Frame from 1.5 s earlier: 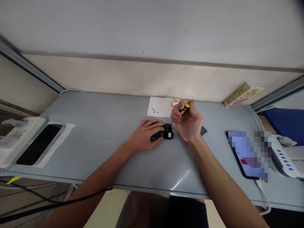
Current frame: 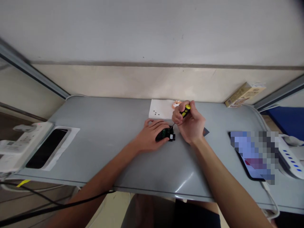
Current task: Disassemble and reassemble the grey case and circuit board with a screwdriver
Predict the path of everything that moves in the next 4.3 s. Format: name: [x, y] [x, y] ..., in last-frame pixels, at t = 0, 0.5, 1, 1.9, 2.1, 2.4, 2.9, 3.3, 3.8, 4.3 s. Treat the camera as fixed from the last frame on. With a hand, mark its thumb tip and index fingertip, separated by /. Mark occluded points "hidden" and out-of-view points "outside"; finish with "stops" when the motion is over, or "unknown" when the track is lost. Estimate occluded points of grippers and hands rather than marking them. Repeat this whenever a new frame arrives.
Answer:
yellow and black screwdriver: [184, 113] [190, 111] [215, 103] [190, 118] [191, 115] [173, 105] [167, 112] stops
grey case cover with red lettering: [205, 132] [205, 132] [205, 132] [185, 130] stops
left hand: [168, 138]/[170, 128] [167, 131]/[168, 131] [170, 112]/[170, 115] [153, 123]/[154, 124] [154, 126]/[155, 126] [152, 125]/[153, 126] [152, 125]/[154, 126] stops
right hand: [191, 100]/[183, 112] [199, 97]/[192, 109] [230, 94]/[217, 104] [182, 123]/[183, 120] [182, 116]/[183, 115] [181, 87]/[174, 106] [170, 96]/[169, 112] stops

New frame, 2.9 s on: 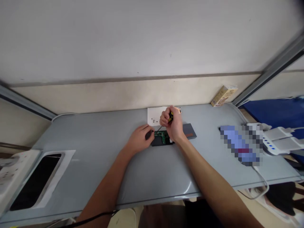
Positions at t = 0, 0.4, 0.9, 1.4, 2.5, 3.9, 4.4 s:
yellow and black screwdriver: [169, 118] [168, 118] [167, 118] [168, 118] [167, 119] [196, 109] [196, 115]
left hand: [154, 132]/[155, 133] [154, 131]/[155, 133] [154, 131]/[155, 133] [154, 131]/[154, 133] [154, 130]/[154, 133] [169, 118]/[167, 119] [171, 145]/[171, 130]
right hand: [169, 104]/[170, 118] [168, 105]/[170, 118] [168, 106]/[168, 119] [169, 105]/[168, 117] [169, 105]/[168, 118] [203, 94]/[197, 107] [188, 118]/[188, 116]

